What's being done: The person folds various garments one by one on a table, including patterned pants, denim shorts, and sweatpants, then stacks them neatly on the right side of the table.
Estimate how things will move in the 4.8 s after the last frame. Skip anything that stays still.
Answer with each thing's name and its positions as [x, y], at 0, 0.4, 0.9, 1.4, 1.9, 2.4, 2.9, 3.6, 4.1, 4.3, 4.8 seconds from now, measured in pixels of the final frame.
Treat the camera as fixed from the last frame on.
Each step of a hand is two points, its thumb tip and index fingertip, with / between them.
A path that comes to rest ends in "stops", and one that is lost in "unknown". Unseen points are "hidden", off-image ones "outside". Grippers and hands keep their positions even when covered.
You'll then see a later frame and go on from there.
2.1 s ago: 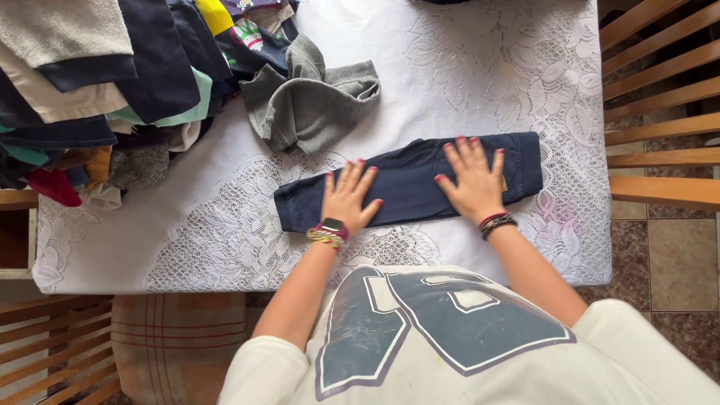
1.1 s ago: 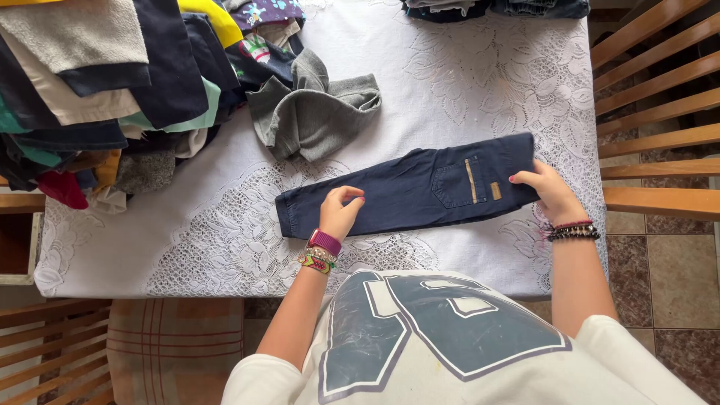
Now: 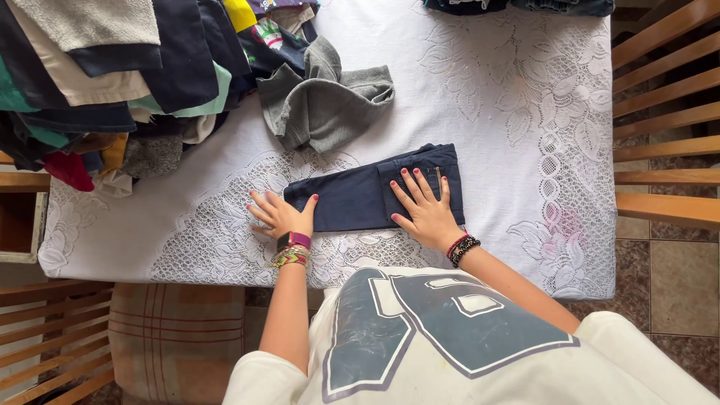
small navy pants with tan patch: [377, 194] [384, 192] [422, 182] [423, 179] outside outside outside stops
small gray leggings: [322, 101] [322, 101] [322, 101] [322, 101] [322, 101] [322, 101] [322, 101] [395, 145] [450, 154] [442, 144] [451, 89]
left hand: [316, 200]/[268, 194] [341, 193]/[328, 178] [431, 194]/[419, 168] [407, 191]/[408, 176] [388, 183]/[391, 177] [361, 168]/[359, 151] [357, 122]/[359, 118] [416, 148]/[369, 91] [406, 144]/[403, 115] [407, 83]/[396, 73] [459, 150]/[473, 128]
right hand: [392, 214]/[390, 183] [391, 214]/[390, 182] [471, 164]/[482, 156] [441, 171]/[435, 166] outside outside [409, 121]/[412, 104] [427, 155]/[429, 140] [501, 117]/[489, 109] [489, 96]/[484, 101] [470, 82]/[476, 65]

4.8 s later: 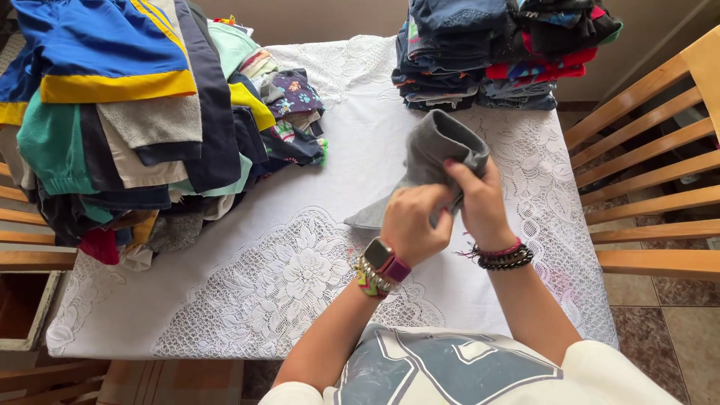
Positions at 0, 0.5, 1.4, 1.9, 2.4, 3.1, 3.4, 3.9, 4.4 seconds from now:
small gray leggings: [433, 166] [448, 163] [422, 227] [419, 238] [422, 231] [430, 217] outside outside outside
left hand: [446, 213]/[455, 196] [411, 209]/[417, 191] [349, 235]/[341, 229] [350, 250]/[342, 243] [413, 226]/[409, 217] [383, 222]/[391, 218] [346, 223]/[354, 219] [346, 230]/[355, 227] [322, 198]/[320, 190]
right hand: [447, 161]/[450, 149] [518, 152]/[505, 140] [494, 236]/[505, 221] [479, 235]/[491, 213] [429, 224]/[421, 224] [437, 223]/[442, 220] [578, 38]/[597, 13] [551, 33]/outside [476, 130]/[464, 102]

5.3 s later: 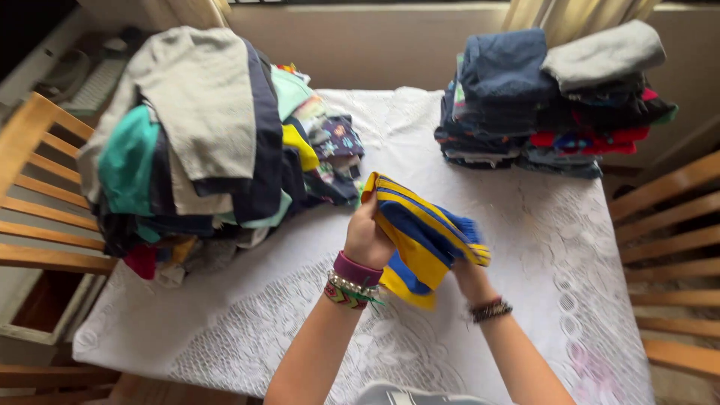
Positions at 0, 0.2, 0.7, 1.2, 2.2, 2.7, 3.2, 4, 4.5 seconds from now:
blue shorts with yellow stripes: [422, 236] [445, 292] [442, 278] [465, 285] [445, 282] [458, 276] [455, 255] [420, 300] [432, 306]
left hand: [376, 190]/[388, 184] [367, 208]/[372, 197] [422, 276]/[420, 214] [443, 273]/[454, 242] [443, 244]/[449, 226] [448, 262]/[409, 204] [422, 264]/[457, 251] [400, 294]/[402, 297] [406, 295]/[396, 288]
right hand: [447, 230]/[445, 210] [461, 241]/[457, 229] [448, 305]/[433, 280] [501, 289]/[498, 250] [467, 281]/[478, 262] [480, 278]/[487, 261] [489, 263]/[488, 250] [448, 295]/[449, 307] [441, 296]/[474, 289]

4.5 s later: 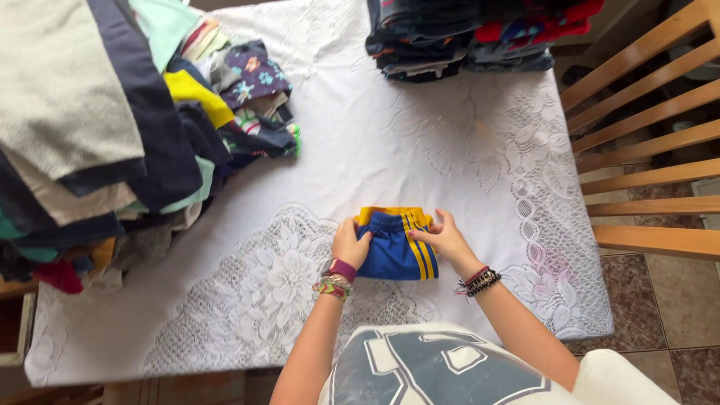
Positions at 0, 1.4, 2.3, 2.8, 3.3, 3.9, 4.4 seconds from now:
blue shorts with yellow stripes: [396, 243] [520, 129] stops
light gray sweatpants with navy cuffs: [62, 96] [2, 59] [409, 203] [388, 269] [384, 280] [391, 265] [427, 202]
left hand: [371, 233]/[359, 228] [99, 138]/[90, 122] [428, 311]/[438, 300] [368, 215]/[375, 186] [343, 268]/[372, 215] [385, 239]/[373, 212] [394, 261]/[381, 225]
right hand: [403, 232]/[436, 214] [485, 173]/[511, 149] [434, 151]/[434, 155] [373, 264]/[362, 243] [407, 262]/[401, 255] [410, 234]/[414, 212] [468, 148]/[467, 146]

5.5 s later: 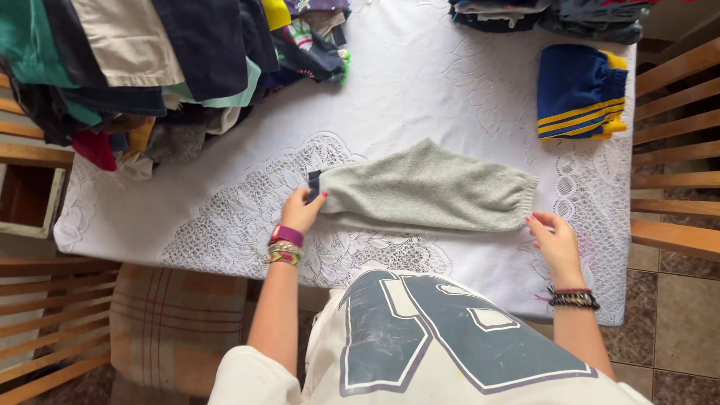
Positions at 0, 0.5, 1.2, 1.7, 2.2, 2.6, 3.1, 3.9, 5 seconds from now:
light gray sweatpants with navy cuffs: [425, 191] [425, 198] [425, 193] [451, 179] [424, 171] [421, 168] [456, 154] [569, 7] [507, 57]
long dark navy trousers: [205, 45] [205, 45] [205, 45] [205, 45] [205, 45] [205, 45] [205, 45] [205, 45] outside
left hand: [334, 195]/[321, 198] [325, 194]/[304, 188] [327, 195]/[304, 185] [424, 171]/[420, 176] [415, 193]/[398, 184] [344, 191]/[319, 179] [433, 183]/[429, 174] [367, 158]/[380, 161] [251, 79]/[243, 72]
right hand: [525, 216]/[534, 213] [517, 215]/[528, 213] [513, 207]/[541, 206] [506, 197]/[517, 183] [417, 203]/[413, 180] [403, 207]/[402, 178] [451, 184]/[443, 186] [501, 100]/[510, 95] [436, 165]/[426, 162]

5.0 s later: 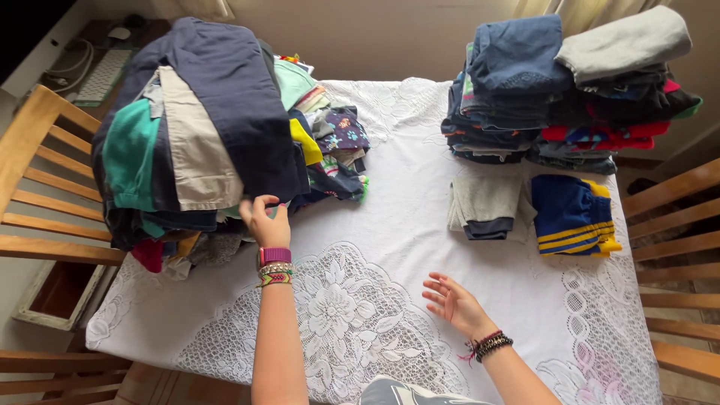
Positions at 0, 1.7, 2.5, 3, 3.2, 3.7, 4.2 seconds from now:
long dark navy trousers: [231, 101] [384, 270] [404, 313] [436, 280] [455, 266] [507, 267] [463, 316]
left hand: [281, 204]/[276, 200] [395, 292]/[397, 268] [433, 293]/[424, 270] [397, 317]/[411, 294] [414, 341]/[418, 317] [380, 288]/[378, 286] [331, 297]/[308, 298]
right hand: [440, 280]/[431, 276] [417, 304]/[415, 292] [457, 275]/[455, 263] [504, 234]/[499, 228] [541, 223]/[539, 218] [664, 252]/[651, 226] [590, 340]/[603, 355]

